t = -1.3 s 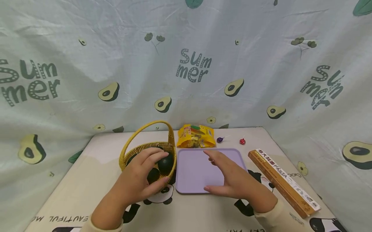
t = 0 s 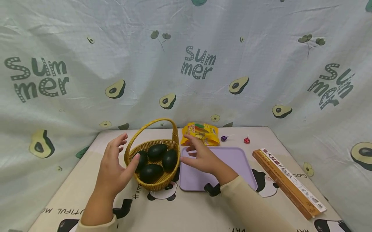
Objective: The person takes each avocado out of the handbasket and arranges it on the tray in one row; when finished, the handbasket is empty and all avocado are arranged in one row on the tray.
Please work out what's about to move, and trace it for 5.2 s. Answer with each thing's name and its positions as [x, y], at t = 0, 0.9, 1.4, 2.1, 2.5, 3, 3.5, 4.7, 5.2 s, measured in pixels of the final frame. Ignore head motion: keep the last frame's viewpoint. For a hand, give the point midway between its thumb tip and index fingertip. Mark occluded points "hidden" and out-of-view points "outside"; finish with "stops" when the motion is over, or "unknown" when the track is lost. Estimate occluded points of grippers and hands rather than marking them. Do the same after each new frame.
dark green avocado: [170, 160] [170, 160] [170, 160] [165, 162] [165, 163] [165, 161] [164, 153] [177, 145] [188, 150]
left hand: [130, 145] [129, 152] [128, 154] stops
right hand: [178, 146] [161, 145] [157, 146] [156, 154] [157, 158] [156, 156] [155, 151] [170, 144] [182, 149]

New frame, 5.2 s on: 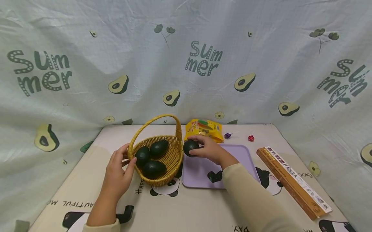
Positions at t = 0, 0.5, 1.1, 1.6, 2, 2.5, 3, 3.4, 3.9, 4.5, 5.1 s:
dark green avocado: [191, 148] [192, 157] [189, 161] stops
right hand: [185, 146] [186, 156] [184, 159] [186, 155] [187, 143] [178, 141] [163, 146] [156, 154] [148, 163] stops

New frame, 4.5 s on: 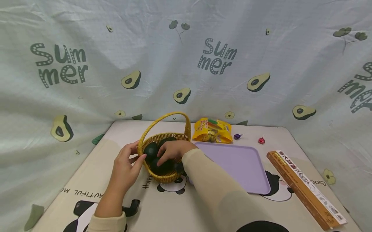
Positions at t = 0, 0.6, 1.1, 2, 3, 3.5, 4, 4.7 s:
dark green avocado: [162, 167] [164, 165] [165, 155] [173, 140] [188, 138] [203, 141] [210, 148] [213, 156]
right hand: [154, 162] [156, 161] [156, 156] [165, 143] [180, 136] [193, 140] [201, 146] [206, 154]

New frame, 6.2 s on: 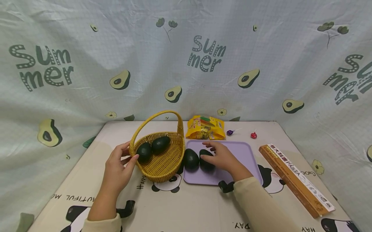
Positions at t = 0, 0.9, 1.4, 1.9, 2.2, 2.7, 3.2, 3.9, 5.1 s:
right hand: [199, 150] [187, 141] [177, 136] [167, 136] [164, 135] [160, 135] [158, 136] [152, 144] [154, 139]

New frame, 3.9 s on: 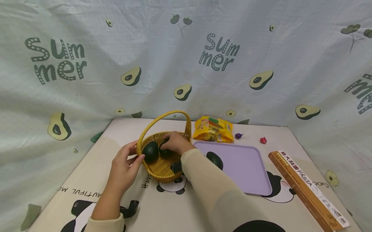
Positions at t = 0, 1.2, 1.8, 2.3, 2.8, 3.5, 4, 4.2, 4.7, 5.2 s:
dark green avocado: [166, 150] [170, 142] [176, 139] [185, 140] [195, 141] [212, 141] [223, 144] [225, 148] [230, 153] [232, 160]
right hand: [159, 143] [162, 138] [166, 139] [176, 136] [186, 137] [203, 138] [214, 141] [218, 144] [222, 151] [224, 157]

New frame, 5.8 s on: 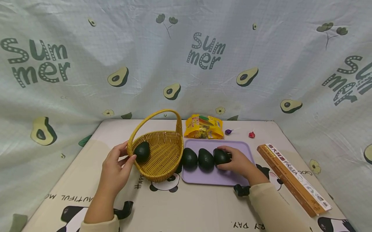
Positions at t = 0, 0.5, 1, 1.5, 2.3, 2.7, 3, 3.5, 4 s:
right hand: [214, 157] [217, 154] [215, 149] [209, 142] [190, 137] [184, 133] [177, 133] [165, 135] [155, 137]

